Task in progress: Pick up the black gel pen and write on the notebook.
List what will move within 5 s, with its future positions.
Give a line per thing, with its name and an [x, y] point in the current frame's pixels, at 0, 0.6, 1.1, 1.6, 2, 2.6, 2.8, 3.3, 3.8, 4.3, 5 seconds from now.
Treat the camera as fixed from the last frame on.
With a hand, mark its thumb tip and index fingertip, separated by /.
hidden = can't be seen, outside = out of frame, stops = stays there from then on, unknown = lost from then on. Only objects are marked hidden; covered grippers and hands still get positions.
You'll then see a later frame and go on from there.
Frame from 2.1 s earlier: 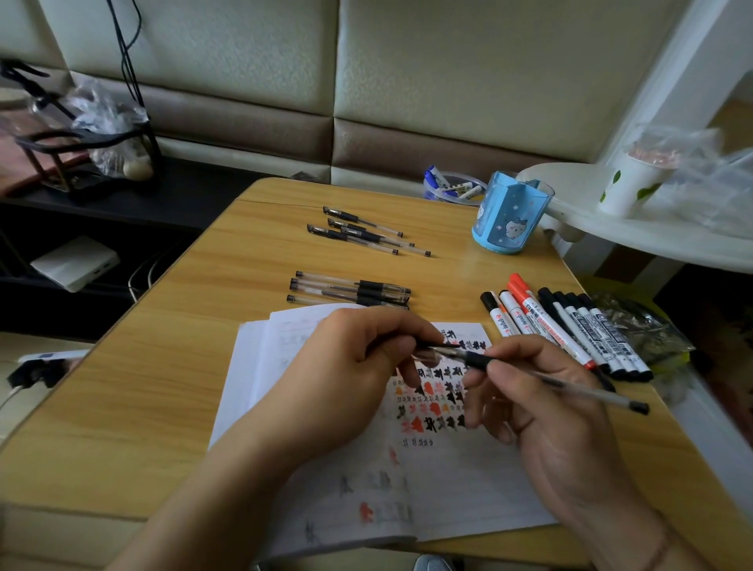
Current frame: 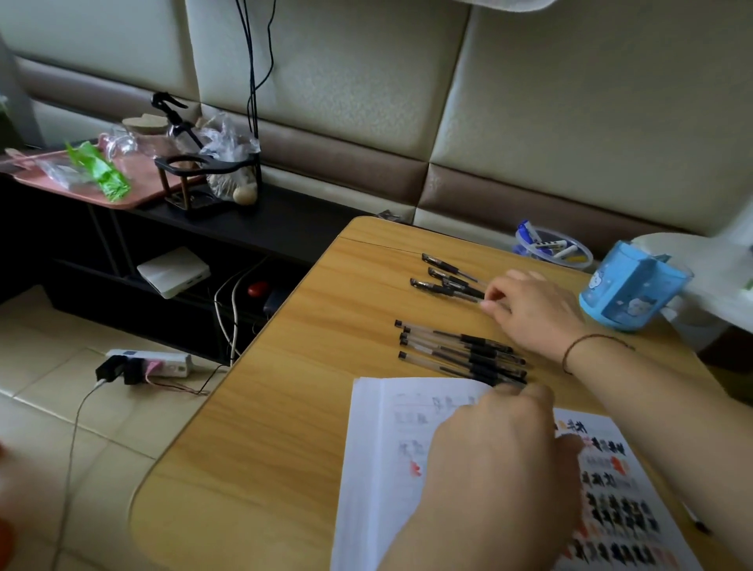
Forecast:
black gel pen: [456, 293] outside outside outside outside outside outside outside outside [466, 335] [470, 337]
black gel pen: [464, 286] [464, 286] [464, 286] [464, 286] [464, 286] [464, 286] [464, 286] [464, 286] [464, 286] [464, 286] [526, 342]
right hand: [478, 297]/[486, 301] outside outside [626, 541]/outside [598, 529]/outside [600, 525]/outside [697, 563]/[679, 545] [701, 551]/[659, 502] [735, 438]/[686, 432] [460, 328]/[458, 333] [595, 362]/[598, 358]

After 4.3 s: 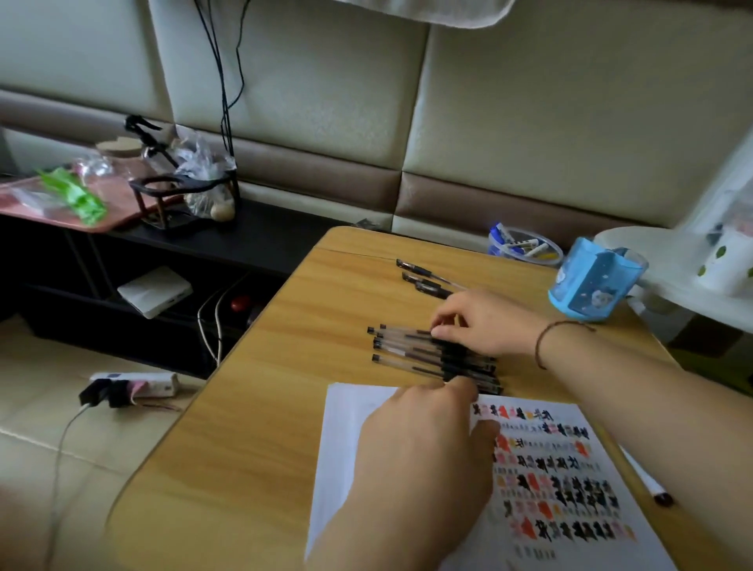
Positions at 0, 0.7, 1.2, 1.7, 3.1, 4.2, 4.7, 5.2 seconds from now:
black gel pen: [435, 288] [488, 337] [751, 542] [721, 544] [698, 528] [672, 360] [425, 327] [424, 328]
left hand: [504, 408]/[479, 392] [505, 382]/[451, 283] [640, 532]/[648, 523] [545, 468]/[558, 439] [533, 457]/[529, 434] [567, 450]/[531, 371] unknown
right hand: [429, 328]/[428, 334] [540, 350]/[545, 346] [711, 524]/[692, 550] [609, 528]/[610, 526] [631, 527]/[596, 484] [609, 347]/[586, 359] [423, 317]/[426, 324] [471, 293]/[470, 295]

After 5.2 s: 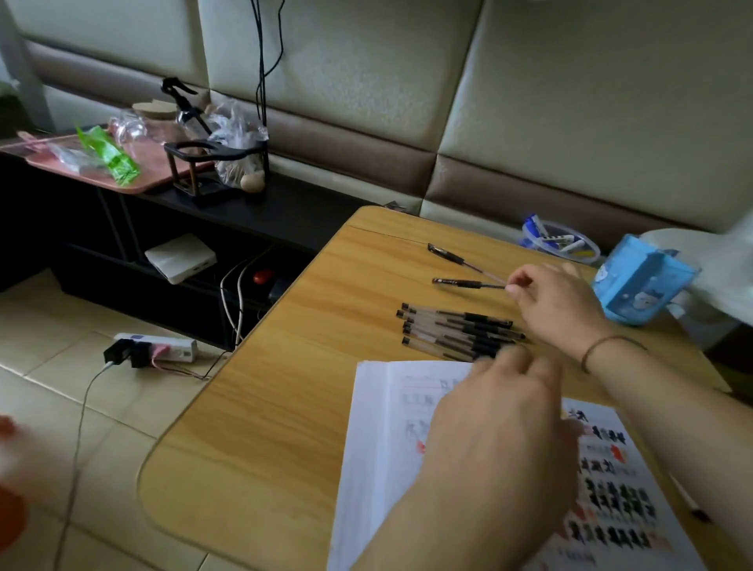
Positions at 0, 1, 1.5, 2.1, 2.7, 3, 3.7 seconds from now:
black gel pen: [480, 285] outside [738, 523] [707, 533] [707, 533] outside [730, 505]
right hand: [510, 284]/[508, 286] outside [638, 489]/[650, 505] [607, 506]/[683, 568] [609, 509]/[684, 568] [673, 520]/[686, 539] [752, 550]/[672, 487]

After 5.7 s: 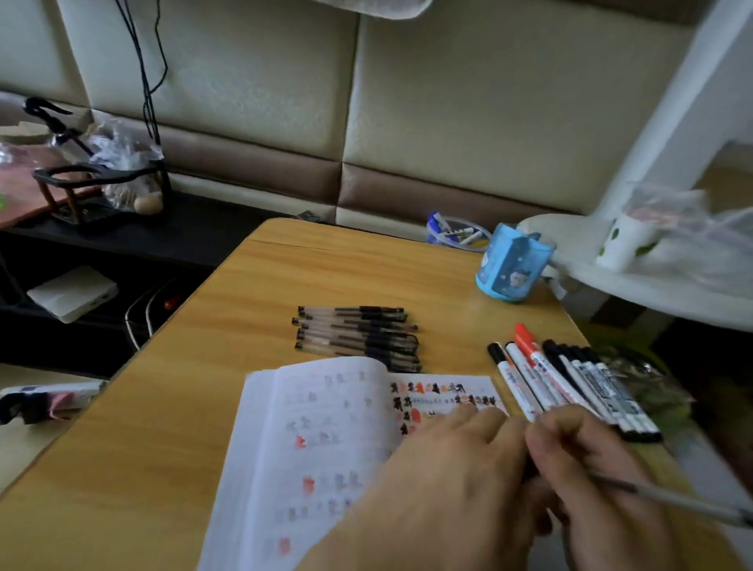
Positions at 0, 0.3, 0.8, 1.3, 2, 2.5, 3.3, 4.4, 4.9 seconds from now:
black gel pen: [635, 489] [644, 501] [600, 474] [545, 457] [564, 482] [562, 478] [559, 462] [360, 295] [358, 303]
blue and white notebook: [388, 477] [388, 477] [388, 477] [388, 477] [388, 477] [388, 477] [388, 477] [388, 477] [405, 492]
left hand: [564, 482]/[542, 473] [595, 501]/[569, 487] [441, 413]/[447, 391] [410, 420]/[411, 395] [414, 425]/[411, 403] [418, 421]/[414, 402] [468, 438]/[474, 425] [337, 368]/[304, 331] [326, 343]/[304, 358]

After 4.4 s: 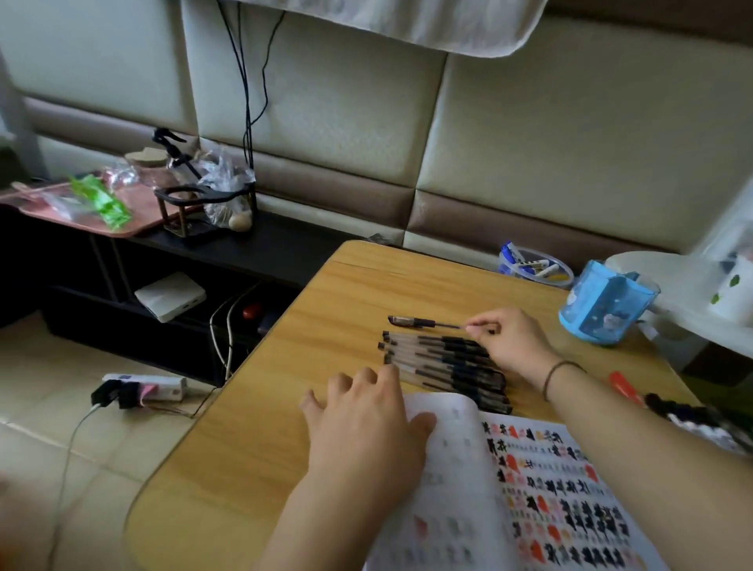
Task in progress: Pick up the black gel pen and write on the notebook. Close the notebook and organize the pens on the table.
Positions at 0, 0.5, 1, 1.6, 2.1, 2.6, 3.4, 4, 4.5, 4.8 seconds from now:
blue and white notebook: [488, 494] [509, 550] outside [660, 562] [445, 223] [422, 269] [439, 269] stops
bunch of black gel pens: [445, 363] [445, 363] [445, 363] [445, 363] [445, 363] [445, 363] [467, 425] [478, 432] [517, 464] [533, 477]
left hand: [432, 402]/[395, 360] [421, 375]/[393, 386] [564, 533]/[571, 492] [557, 512]/[559, 489] [509, 373]/[497, 348] [431, 369]/[440, 353] [450, 436]/[441, 373] [482, 452]/[468, 387] [522, 437]/[496, 430] [550, 472]/[534, 448]

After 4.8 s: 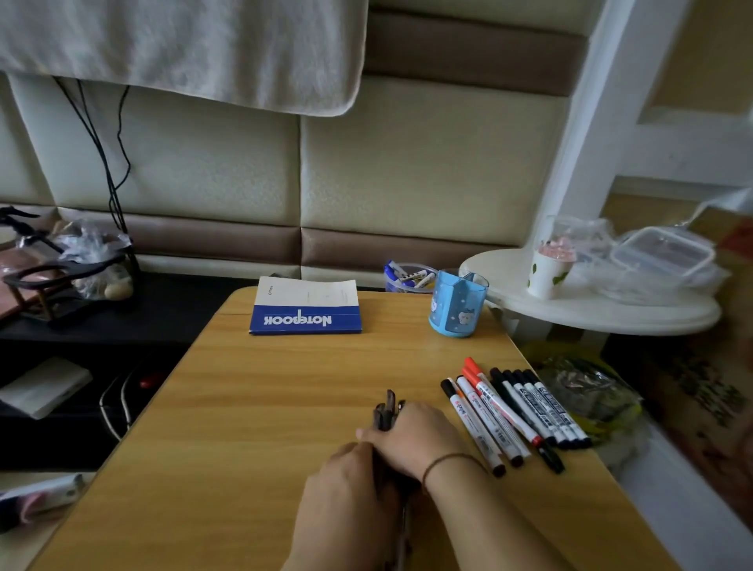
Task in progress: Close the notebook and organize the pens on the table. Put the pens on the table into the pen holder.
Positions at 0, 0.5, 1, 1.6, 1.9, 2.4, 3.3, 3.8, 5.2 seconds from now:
bunch of black gel pens: [394, 465] [394, 453] [380, 362] [363, 395] [349, 414] [339, 415] [305, 367] [327, 347] [430, 339]
blue pen holder: [456, 304] [456, 304] [456, 304] [456, 304] [456, 304] [456, 304] [393, 357] [361, 434] [365, 432]
left hand: [396, 457]/[390, 441] [380, 469]/[386, 444] [398, 452]/[353, 350] [384, 427]/[381, 391] [383, 428]/[378, 415] [374, 400]/[371, 393] [343, 379]/[331, 378] [350, 357]/[340, 350] [368, 390]/[368, 347]
right hand: [357, 422]/[387, 428] [364, 418]/[365, 441] [347, 344]/[353, 345] [328, 383]/[349, 325] [322, 352]/[308, 323] [299, 400]/[264, 352] [408, 382]/[407, 361] [399, 386]/[402, 316] [440, 285]/[442, 299]

